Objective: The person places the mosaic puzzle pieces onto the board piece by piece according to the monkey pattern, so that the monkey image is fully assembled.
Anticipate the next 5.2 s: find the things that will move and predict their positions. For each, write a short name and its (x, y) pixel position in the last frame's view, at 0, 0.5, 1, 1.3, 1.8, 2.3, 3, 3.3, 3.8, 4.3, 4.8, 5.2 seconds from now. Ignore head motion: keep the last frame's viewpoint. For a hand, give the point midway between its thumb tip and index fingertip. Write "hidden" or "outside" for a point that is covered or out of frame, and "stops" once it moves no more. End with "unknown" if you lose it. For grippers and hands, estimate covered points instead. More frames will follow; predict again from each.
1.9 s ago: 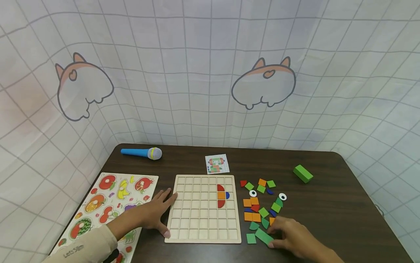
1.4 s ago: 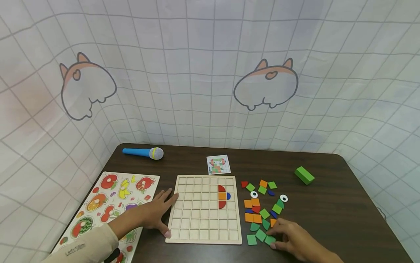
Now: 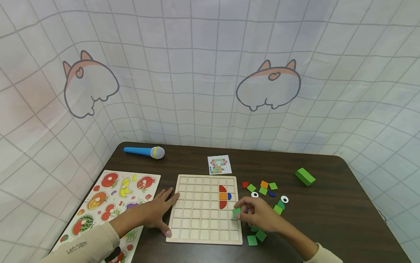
teal green square tile: (237, 213) (222, 204) (215, 204) stops
round white eye piece: (285, 199) (285, 199) (285, 199) (285, 199) (285, 199) (285, 199) (285, 199) (286, 203) (287, 203) (287, 204) (271, 198) (246, 195)
right hand: (234, 209) (219, 201) (214, 202) (214, 202) (214, 202) (232, 193) (280, 194) (280, 197) (281, 200) (279, 199) (263, 197) (241, 194)

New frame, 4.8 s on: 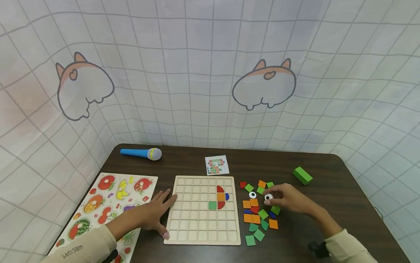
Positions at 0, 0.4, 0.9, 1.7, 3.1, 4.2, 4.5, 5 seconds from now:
round white eye piece: (268, 197) (243, 195) (222, 195) (212, 195) stops
light green square tile: (270, 184) (270, 184) (270, 184) (270, 184) (270, 184) (270, 185) (266, 183) (254, 180)
right hand: (261, 196) (239, 194) (219, 194) (210, 194) (269, 182) (266, 182) (262, 179) (250, 177)

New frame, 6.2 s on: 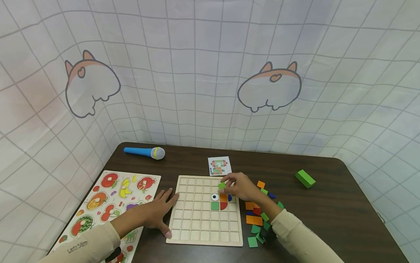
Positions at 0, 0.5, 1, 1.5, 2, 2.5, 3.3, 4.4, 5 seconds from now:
light green square tile: (264, 191) (264, 191) (264, 191) (264, 191) (263, 192) (263, 192) (257, 189) (219, 186) (209, 187)
right hand: (220, 185) (214, 186) (220, 181) (254, 184) (261, 189) (260, 189) (251, 188) (218, 184) (208, 184)

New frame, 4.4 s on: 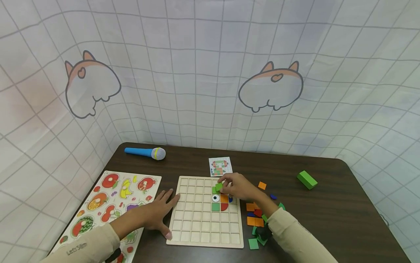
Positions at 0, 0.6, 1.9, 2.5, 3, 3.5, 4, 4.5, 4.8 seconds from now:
light green square tile: (219, 187) (209, 188) stops
light green square tile: (253, 190) (253, 190) (253, 190) (252, 191) (251, 190) (251, 190) (242, 187) (228, 186) (217, 187)
right hand: (218, 185) (209, 185) (246, 182) (250, 188) (249, 188) (248, 187) (238, 184) (224, 184) (215, 184)

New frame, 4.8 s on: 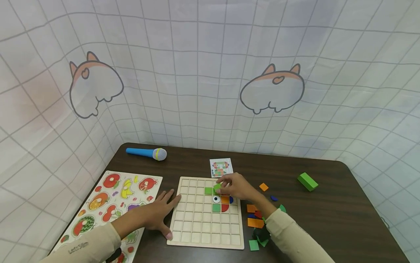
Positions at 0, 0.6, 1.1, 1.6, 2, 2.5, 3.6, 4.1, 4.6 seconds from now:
light green square tile: (218, 188) (204, 188) (200, 189) stops
red quarter-circle tile: (247, 188) (247, 188) (247, 188) (247, 188) hidden hidden (247, 189) (245, 187) (238, 186)
right hand: (216, 185) (203, 186) (200, 188) (200, 188) (212, 180) (242, 182) (244, 188) (239, 184) (233, 187)

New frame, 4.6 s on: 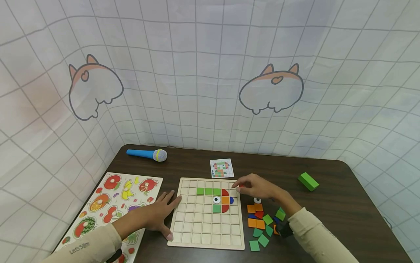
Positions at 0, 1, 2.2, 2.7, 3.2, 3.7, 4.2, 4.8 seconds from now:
red quarter-circle tile: (238, 186) (225, 191) (206, 193) (195, 189) stops
right hand: (234, 187) (220, 193) (203, 192) (194, 189) (194, 189) (194, 188) (196, 186) (238, 178)

